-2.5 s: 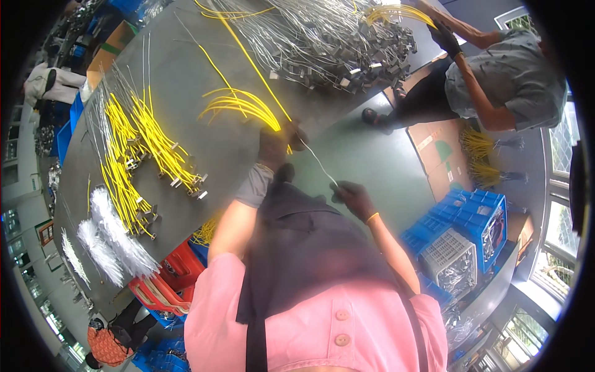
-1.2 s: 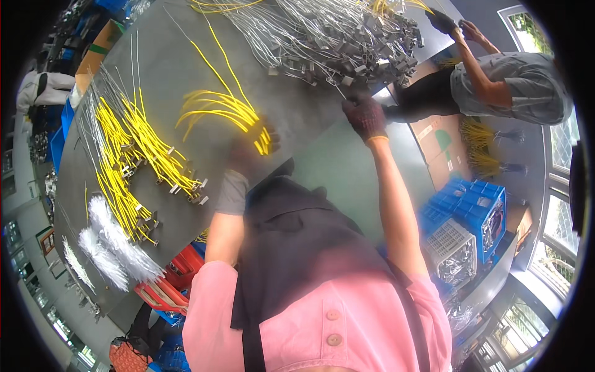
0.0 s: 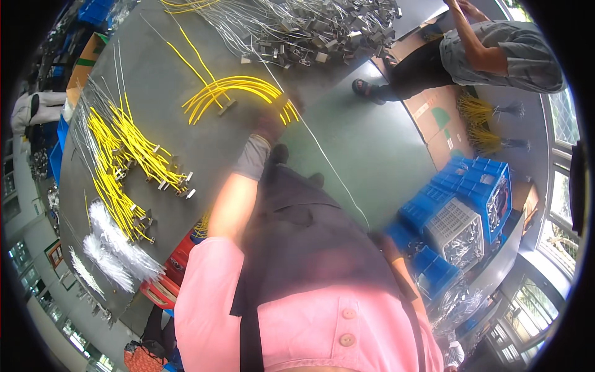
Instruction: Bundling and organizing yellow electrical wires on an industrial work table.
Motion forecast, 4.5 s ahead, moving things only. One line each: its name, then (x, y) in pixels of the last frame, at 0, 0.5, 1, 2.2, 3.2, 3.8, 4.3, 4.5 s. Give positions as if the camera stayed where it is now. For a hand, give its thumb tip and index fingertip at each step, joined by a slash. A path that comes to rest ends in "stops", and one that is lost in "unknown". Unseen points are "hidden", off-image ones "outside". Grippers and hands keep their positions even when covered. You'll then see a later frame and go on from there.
bunch of yellow sleeves: (244, 87) (207, 90) (252, 117) (184, 69) (237, 76) (215, 78) (207, 89) (183, 102)
metal wire with end bracket: (314, 139) (316, 156) (259, 94) (212, 56) stops
metal wire with end bracket: hidden hidden hidden (223, 26) (300, 121) (323, 154) (318, 159) (310, 161)
left hand: (285, 101)/(287, 97) (248, 92)/(249, 86) (302, 143)/(308, 140) (221, 86)/(221, 95) (288, 98)/(293, 100) (267, 85)/(264, 75) (253, 100)/(255, 91) (223, 100)/(234, 93)
right hand: (369, 240)/(367, 236) (378, 253)/(375, 251) (338, 191)/(337, 190) (226, 44)/(241, 40) (356, 226)/(355, 223) (378, 256)/(379, 256) (381, 242)/(381, 241) (381, 241)/(382, 241)

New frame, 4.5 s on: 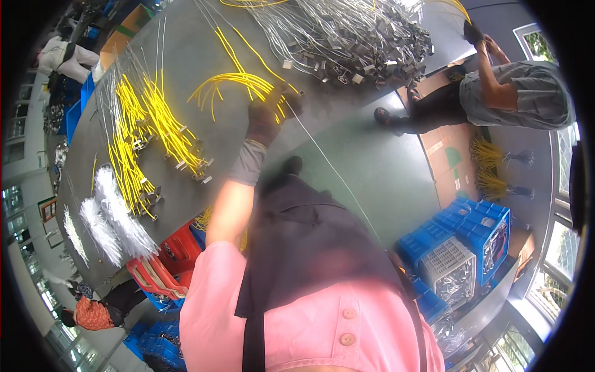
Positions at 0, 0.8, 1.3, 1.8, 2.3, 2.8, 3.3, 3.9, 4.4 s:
bunch of yellow sleeves: (240, 80) (255, 69) (263, 56) (216, 42) (277, 67) (291, 71) (284, 72) (299, 97) (253, 70)
metal wire with end bracket: (333, 167) (282, 60) (259, 46) (267, 51) (267, 51) (267, 51) (267, 51) (267, 51) hidden
metal wire with end bracket: hidden hidden hidden (287, 45) (305, 65) (346, 157) (355, 171) (307, 71) (275, 73)
left hand: (278, 88)/(287, 86) (296, 96)/(303, 99) (285, 97)/(287, 86) (235, 80)/(233, 83) (311, 100)/(314, 106) (326, 102)/(329, 102) (319, 96)/(319, 90) (335, 126)/(341, 126) (285, 86)/(291, 91)
right hand: (381, 259)/(381, 260) (324, 160)/(321, 160) (289, 77)/(294, 78) (312, 74)/(314, 67) (336, 129)/(338, 122) (368, 276)/(368, 275) (376, 272)/(378, 274) (346, 159)/(342, 158) (337, 145)/(332, 149)

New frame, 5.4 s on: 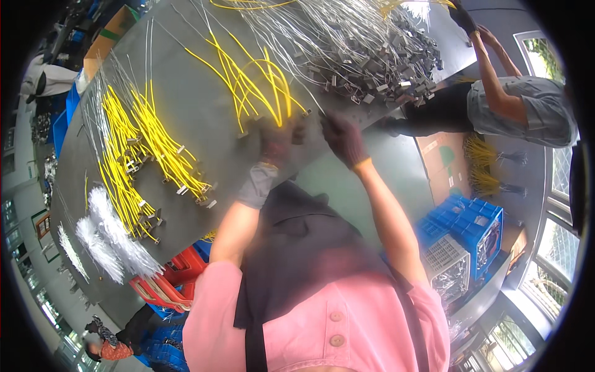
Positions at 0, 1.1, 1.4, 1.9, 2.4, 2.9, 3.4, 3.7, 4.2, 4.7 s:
bunch of yellow sleeves: (271, 82) (279, 116) (301, 136) (241, 137) (221, 145) (221, 154) (243, 162) (236, 139) (286, 155) (206, 163)
metal wire with end bracket: (290, 70) (344, 185) (345, 160) (267, 146) (277, 127) (248, 188) (271, 152) (280, 139) (289, 127) (290, 167)
left hand: (295, 116)/(298, 116) (318, 122)/(318, 114) (342, 158)/(346, 155) (265, 142)/(273, 139) (268, 152)/(273, 152) (272, 159)/(276, 152) (286, 167)/(289, 154) (292, 152)/(297, 148) (336, 182)/(340, 186) (246, 159)/(251, 147)
right hand: (323, 123)/(325, 116) (379, 272)/(379, 270) (374, 244)/(373, 238) (360, 220)/(357, 213) (338, 233)/(334, 224) (345, 220)/(340, 217) (352, 213)/(349, 210) (353, 227)/(348, 220) (342, 208)/(336, 205) (350, 217)/(346, 212)

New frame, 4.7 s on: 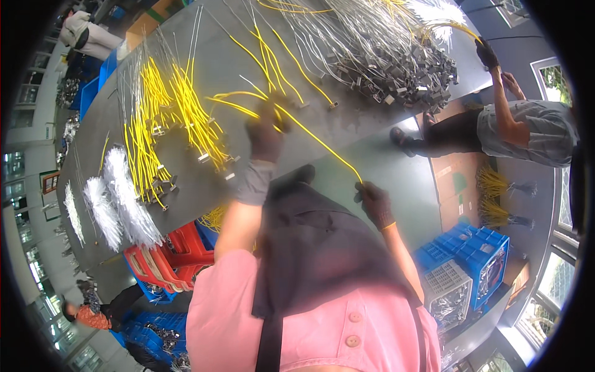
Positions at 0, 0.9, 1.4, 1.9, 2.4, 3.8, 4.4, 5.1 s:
bunch of yellow sleeves: (242, 104) (212, 55) (243, 105) (265, 108) (220, 56) (293, 56) (206, 54) (227, 56)
metal wire with end bracket: (311, 135) (328, 167) (320, 164) (332, 163) (377, 180) (358, 171) (272, 45) (266, 38)
left hand: (277, 107)/(282, 100) (248, 65)/(254, 65) (280, 112)/(282, 111) (295, 114)/(301, 112) (255, 75)/(255, 58) (301, 73)/(307, 59) (234, 61)/(235, 56) (256, 73)/(258, 67)
right hand: (361, 189)/(357, 186) (372, 211)/(370, 209) (368, 205)/(365, 202) (372, 204)/(370, 202) (395, 224)/(394, 221) (391, 223)/(390, 220) (310, 74)/(314, 67) (300, 51)/(301, 48)

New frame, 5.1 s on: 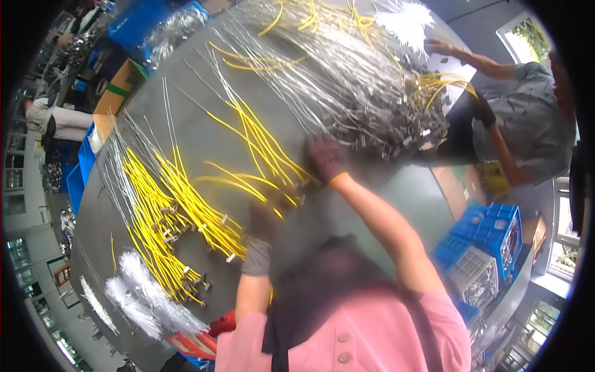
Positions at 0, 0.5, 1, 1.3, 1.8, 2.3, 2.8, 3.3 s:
bunch of yellow sleeves: (240, 182) (280, 203) (315, 174) (310, 182) (306, 191) (350, 207) (306, 175) (269, 169)
metal wire with end bracket: (296, 113) (314, 130) (373, 203) (380, 231) (382, 235) (369, 172) (328, 164) (293, 161)
left hand: (282, 198)/(281, 188) (333, 225)/(332, 213) (361, 186)/(366, 185) (356, 187)/(356, 182) (350, 193)/(349, 186) (395, 212)/(393, 209) (349, 192)/(348, 187) (316, 179)/(317, 174)
right hand: (313, 148)/(313, 143) (350, 184)/(350, 180) (404, 275)/(404, 271) (415, 300)/(414, 297) (419, 290)/(417, 288) (402, 250)/(396, 243) (394, 236)/(390, 239) (336, 182)/(333, 191)

